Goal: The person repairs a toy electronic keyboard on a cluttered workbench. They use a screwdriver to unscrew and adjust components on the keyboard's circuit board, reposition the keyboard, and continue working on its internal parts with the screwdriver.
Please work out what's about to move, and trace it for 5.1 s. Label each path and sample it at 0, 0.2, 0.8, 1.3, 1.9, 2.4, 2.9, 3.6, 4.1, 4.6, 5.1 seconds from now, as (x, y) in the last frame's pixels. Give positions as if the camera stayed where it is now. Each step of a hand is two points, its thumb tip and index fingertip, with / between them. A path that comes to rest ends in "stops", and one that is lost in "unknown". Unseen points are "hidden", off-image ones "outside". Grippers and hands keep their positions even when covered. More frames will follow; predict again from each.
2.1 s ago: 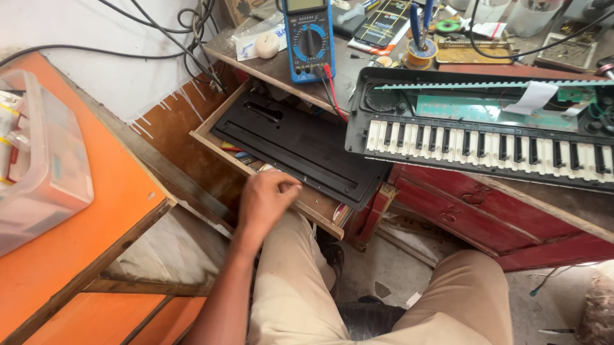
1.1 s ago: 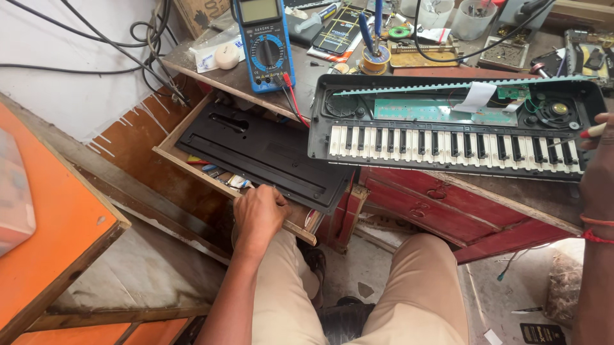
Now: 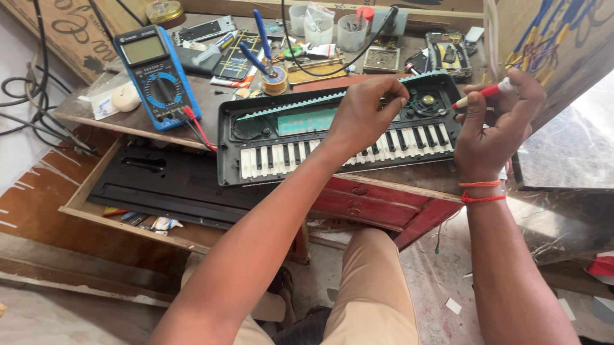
left hand: (403, 97)/(402, 94) (410, 96)/(410, 93) (432, 112)/(435, 107) (432, 119)/(439, 115) (435, 121)/(440, 116) (436, 122)/(441, 116) stops
right hand: (476, 94)/(507, 81) (478, 92)/(505, 80) (468, 89)/(491, 76) (471, 90)/(497, 77) (473, 89)/(499, 77) (474, 88)/(502, 77) (474, 88)/(500, 77) (471, 89)/(498, 74) (474, 95)/(498, 71) (476, 94)/(495, 77) (472, 90)/(496, 78)

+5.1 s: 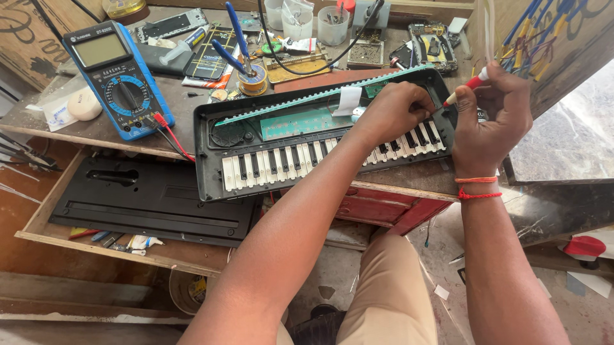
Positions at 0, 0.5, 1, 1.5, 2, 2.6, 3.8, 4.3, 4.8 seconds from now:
right hand: (460, 84)/(484, 71) (474, 89)/(489, 77) (471, 81)/(495, 75) (459, 82)/(486, 76) (471, 75)/(488, 66) (461, 74)/(490, 70) (457, 76)/(489, 71) (450, 78)/(479, 79) (460, 84)/(487, 72)

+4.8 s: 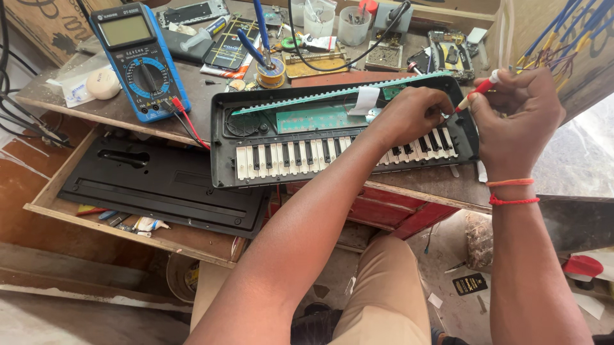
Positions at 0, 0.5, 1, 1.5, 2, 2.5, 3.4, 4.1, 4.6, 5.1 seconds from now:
red and cream screwdriver: (475, 94) (498, 99) (498, 105) (485, 104) (478, 107) (491, 107) (485, 109) (479, 113) (478, 112) (455, 89)
left hand: (436, 118)/(448, 111) (434, 115)/(445, 107) (445, 95)/(453, 83) (202, 182)/(201, 180) (218, 240)/(212, 235) (210, 237)/(199, 239) (309, 131)/(305, 131) (405, 121)/(405, 114) (401, 125)/(400, 120) (400, 123)/(401, 116)
right hand: (475, 94)/(503, 84) (500, 97)/(530, 98) (499, 102)/(526, 102) (489, 115)/(490, 106) (487, 111)/(483, 108) (488, 116)/(509, 103) (484, 122)/(515, 107) (481, 107)/(511, 110) (478, 109)/(509, 109) (458, 84)/(486, 77)

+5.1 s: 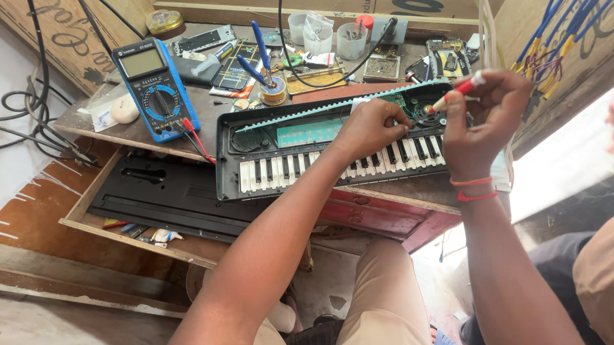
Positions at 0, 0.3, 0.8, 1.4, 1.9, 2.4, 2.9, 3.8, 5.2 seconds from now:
red and cream screwdriver: (453, 96) (449, 101) (446, 102) (441, 104) (435, 104) (437, 102) (442, 104) (445, 99) (439, 102)
right hand: (456, 90)/(483, 82) (448, 98)/(475, 89) (445, 102)/(472, 90) (437, 102)/(466, 87) (438, 107)/(458, 93) (440, 98)/(464, 84) (441, 98)/(467, 89) (446, 98)/(474, 75) (443, 98)/(461, 84)

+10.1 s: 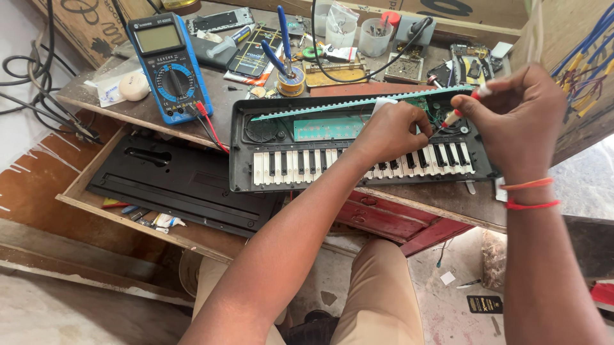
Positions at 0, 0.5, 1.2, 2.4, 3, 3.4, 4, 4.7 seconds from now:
red and cream screwdriver: (462, 107) (460, 108) (508, 162) (502, 160) (502, 161) (501, 163) stops
long green circuit board strip: (364, 102) (364, 102) (364, 102) (363, 92) (368, 105) (364, 146) (361, 150) (370, 139)
left hand: (425, 138)/(427, 132) (424, 139)/(426, 132) (424, 132)/(429, 126) (316, 97)/(311, 92) (321, 110)/(319, 98) (316, 144)/(316, 138) (321, 150)/(314, 145) (325, 149)/(313, 146)
right hand: (462, 101)/(489, 95) (458, 97)/(489, 103) (547, 138)/(564, 139) (524, 130)/(539, 133) (522, 132)/(539, 134) (524, 132)/(540, 135) (524, 133)/(540, 136) (523, 137)/(540, 137)

